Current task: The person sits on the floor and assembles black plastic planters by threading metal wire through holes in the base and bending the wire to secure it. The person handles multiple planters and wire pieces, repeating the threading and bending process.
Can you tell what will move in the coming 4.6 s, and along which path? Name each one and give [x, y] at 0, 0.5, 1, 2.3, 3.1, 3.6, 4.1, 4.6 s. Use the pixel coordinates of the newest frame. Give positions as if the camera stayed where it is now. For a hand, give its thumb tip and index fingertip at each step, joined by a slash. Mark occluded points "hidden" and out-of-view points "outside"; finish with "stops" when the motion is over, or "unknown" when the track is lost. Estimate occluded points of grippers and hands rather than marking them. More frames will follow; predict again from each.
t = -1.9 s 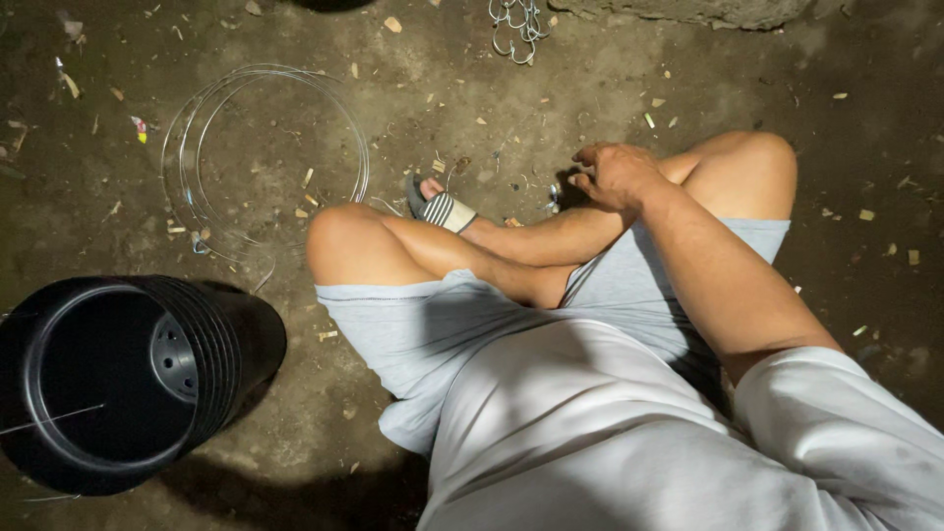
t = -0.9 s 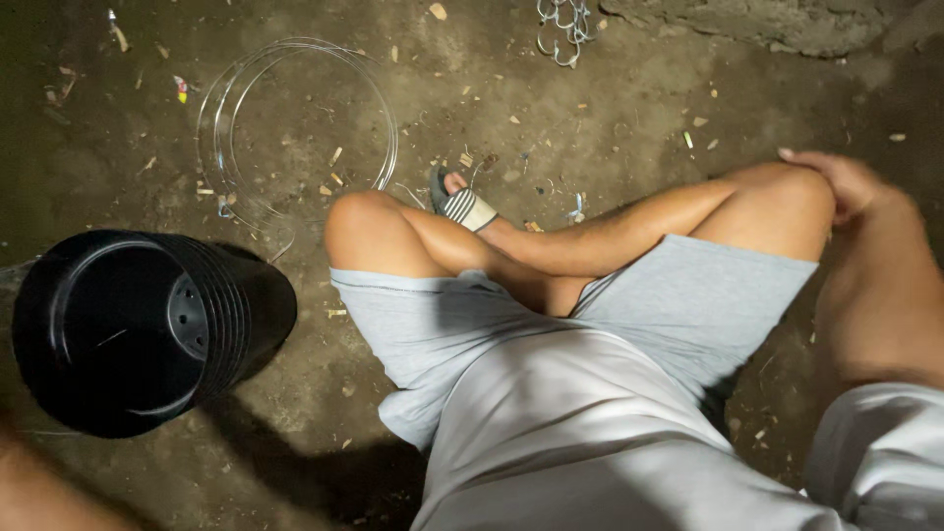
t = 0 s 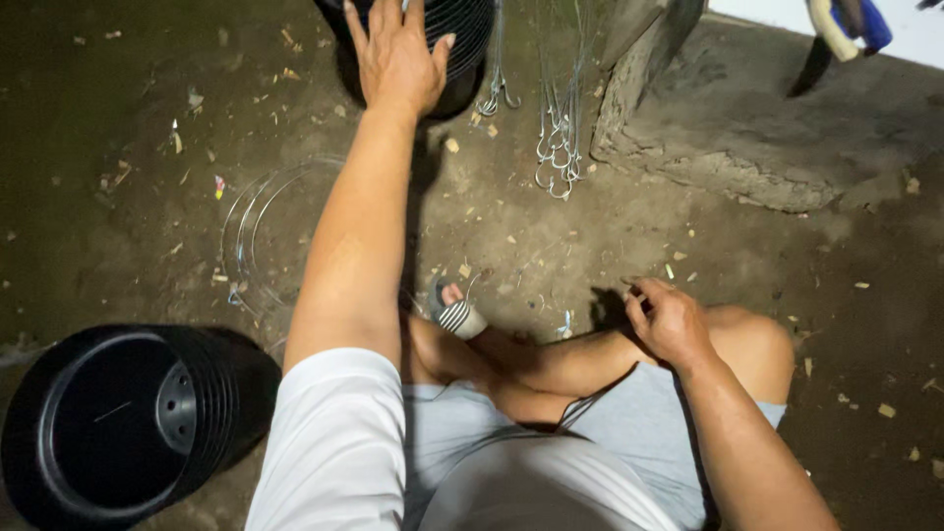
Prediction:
black plastic planter: hidden outside [431, 45] [473, 206] stops
metal wire hanger with hook: hidden hidden hidden [569, 105] [569, 247] [412, 257] [402, 283] [392, 289]
left hand: [448, 40]/outside outside [479, 81]/[403, 101] [502, 287]/[496, 264] [581, 310]/[592, 301] [476, 319]/[487, 298] [324, 258]/[334, 234] [246, 240]/[256, 213]
right hand: [628, 299]/[629, 281] [624, 294]/[627, 280] [622, 287]/[624, 276] [538, 208]/[550, 198] [588, 356]/[572, 355] [542, 376]/[530, 382] [557, 376]/[543, 379] [557, 374]/[546, 376]

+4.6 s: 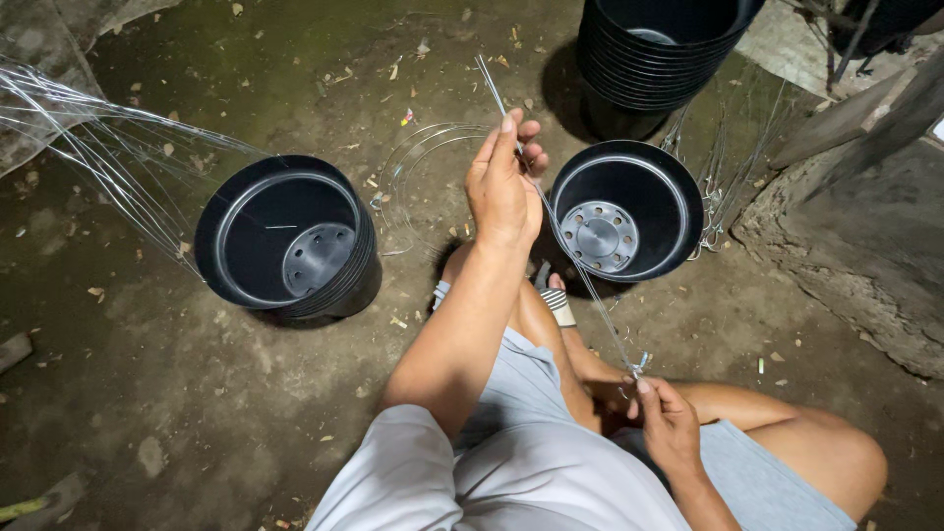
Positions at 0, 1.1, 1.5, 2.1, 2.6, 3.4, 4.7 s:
metal wire hanger with hook: [559, 229] [686, 307] [651, 333] [637, 337] [640, 341] [617, 341] [523, 298]
left hand: [505, 127]/[518, 114] [748, 320]/[748, 313] [711, 346]/[708, 346] [708, 349]/[705, 346] [706, 359]/[712, 357] [687, 356]/[689, 358] [599, 326]/[595, 323]
right hand: [642, 385]/[626, 384] [757, 353]/[758, 322] [748, 346]/[737, 341] [732, 351]/[725, 345] [730, 372]/[734, 352] [708, 368]/[717, 363] [711, 353]/[737, 334]

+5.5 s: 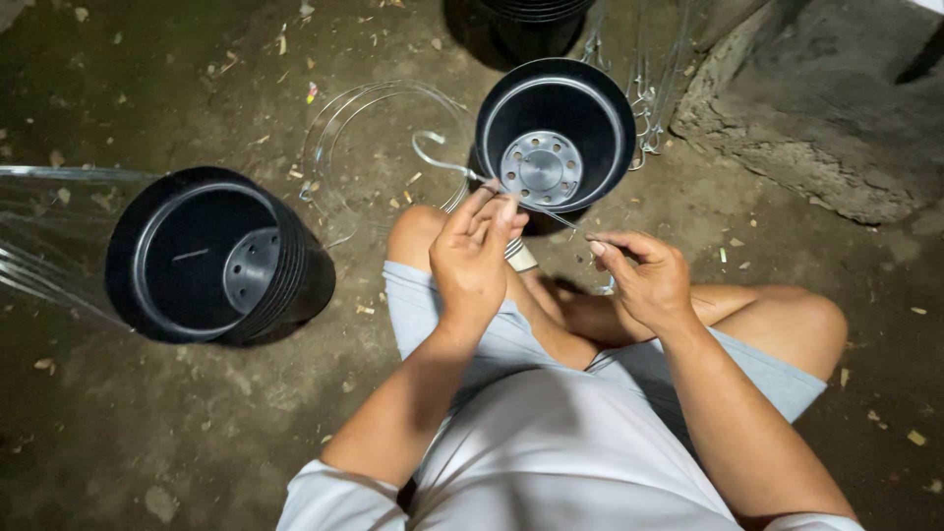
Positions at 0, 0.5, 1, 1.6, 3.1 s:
metal wire hanger with hook: [516, 201] [523, 205] [532, 198] [528, 200] [554, 167]
left hand: [510, 211]/[502, 186] [519, 206]/[519, 182] [535, 201]/[532, 173] [526, 191]/[522, 175] [560, 184]/[555, 151]
right hand: [598, 249]/[595, 240] [580, 246]/[569, 235] [570, 209]/[571, 212] [572, 205]/[581, 208] [625, 163]/[632, 163]

